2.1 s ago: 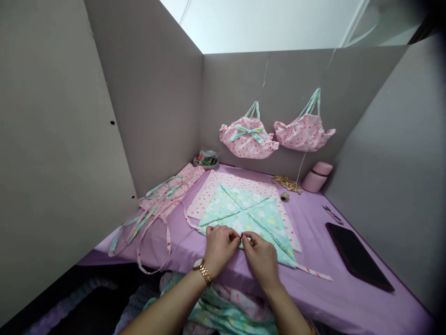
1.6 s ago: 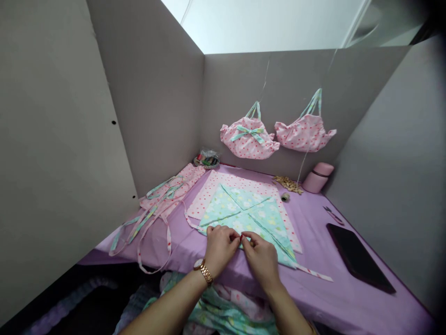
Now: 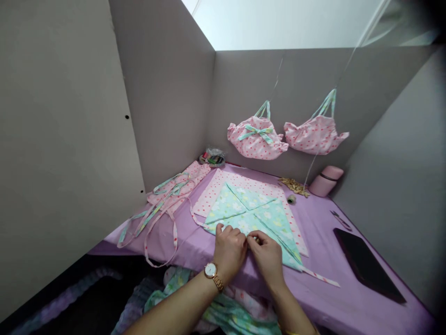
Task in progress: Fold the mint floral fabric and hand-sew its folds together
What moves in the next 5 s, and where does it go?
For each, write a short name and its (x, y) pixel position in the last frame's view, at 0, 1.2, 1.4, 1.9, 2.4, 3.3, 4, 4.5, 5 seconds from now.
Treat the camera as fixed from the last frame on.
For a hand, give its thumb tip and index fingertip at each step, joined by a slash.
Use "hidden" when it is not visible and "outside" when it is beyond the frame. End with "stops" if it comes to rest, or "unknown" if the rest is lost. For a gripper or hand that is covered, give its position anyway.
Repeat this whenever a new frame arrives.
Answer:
right hand: (250, 237)/(247, 240) (252, 232)/(248, 234) (251, 233)/(249, 234) (254, 229)/(254, 231) (259, 232)/(256, 231) (253, 238)/(250, 239) (255, 238)/(252, 244) (254, 236)/(253, 242) unknown

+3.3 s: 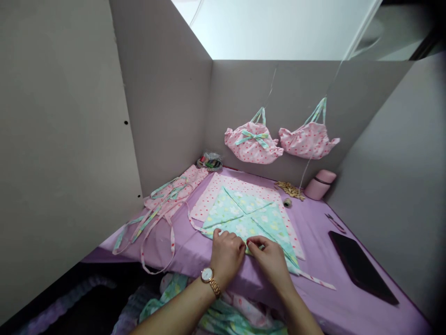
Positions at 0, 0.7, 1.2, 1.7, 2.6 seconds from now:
left hand: (244, 243)/(243, 251) (245, 244)/(243, 252) (245, 243)/(243, 252) (244, 243)/(244, 252) (254, 235)/(253, 241)

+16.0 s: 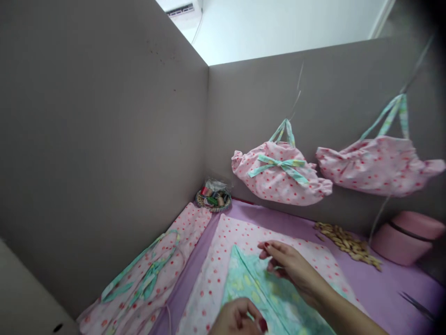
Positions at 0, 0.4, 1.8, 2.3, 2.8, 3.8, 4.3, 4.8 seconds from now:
left hand: (266, 313)/(257, 318) outside outside/(141, 326) unknown
right hand: (261, 241)/(257, 245) outside unknown

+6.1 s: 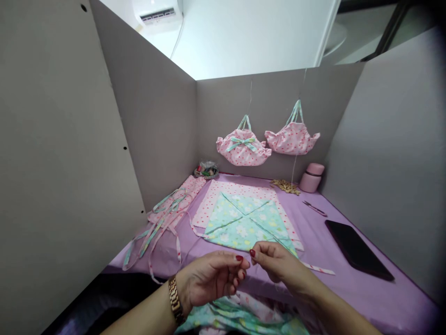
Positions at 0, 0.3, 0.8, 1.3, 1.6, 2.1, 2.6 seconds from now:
sewing needle with thread: (249, 255) (252, 252) (262, 244) (264, 242) (262, 245) (262, 245) (255, 256)
left hand: (242, 261)/(246, 265) (244, 263)/(250, 270) (247, 275)/(248, 291) unknown
right hand: (250, 248)/(255, 263) (251, 242)/(257, 256) (260, 235)/(268, 249) (263, 234)/(269, 250) (263, 235)/(268, 251) (260, 236)/(266, 251) (252, 260)/(263, 276)

